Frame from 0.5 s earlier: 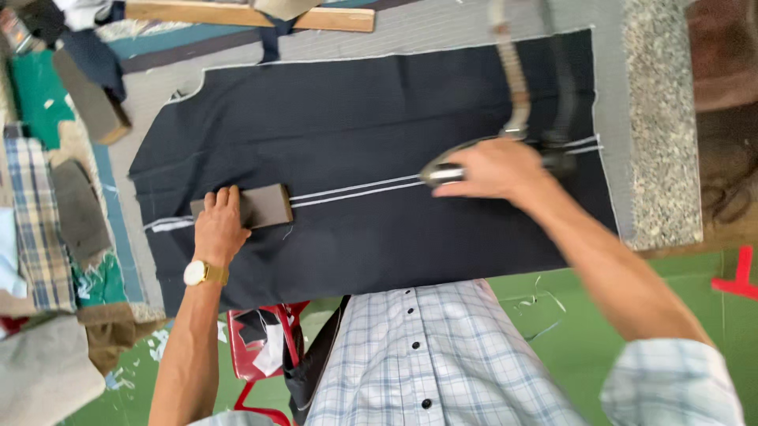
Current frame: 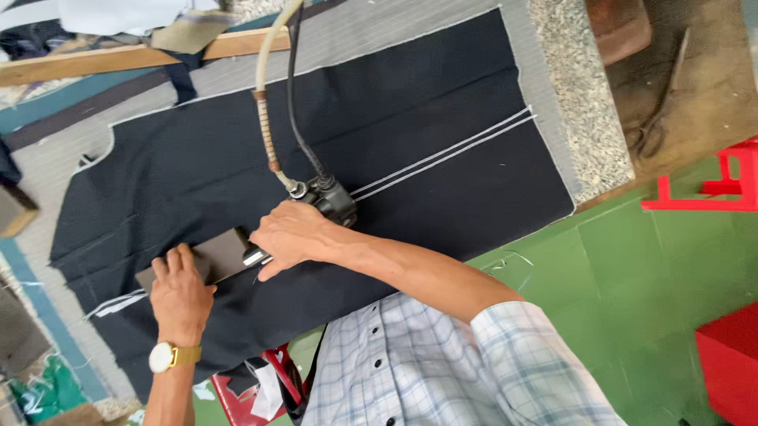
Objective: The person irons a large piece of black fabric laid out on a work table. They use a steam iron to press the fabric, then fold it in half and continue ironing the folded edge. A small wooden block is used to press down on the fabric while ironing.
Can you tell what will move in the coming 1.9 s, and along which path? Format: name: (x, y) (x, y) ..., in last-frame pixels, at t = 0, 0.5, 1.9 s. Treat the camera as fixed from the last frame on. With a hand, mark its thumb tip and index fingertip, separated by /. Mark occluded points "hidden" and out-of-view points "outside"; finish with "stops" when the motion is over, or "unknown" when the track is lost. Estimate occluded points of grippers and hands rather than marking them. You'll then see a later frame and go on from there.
steam iron with hose: (303, 226) (303, 225) (536, 123)
small dark wooden block: (193, 266) (194, 266) (376, 185)
left hand: (213, 292)/(181, 249) (214, 291)/(181, 246) (381, 212)/(367, 163)
right hand: (261, 282)/(273, 248) (260, 276)/(280, 243) (490, 159)/(499, 144)

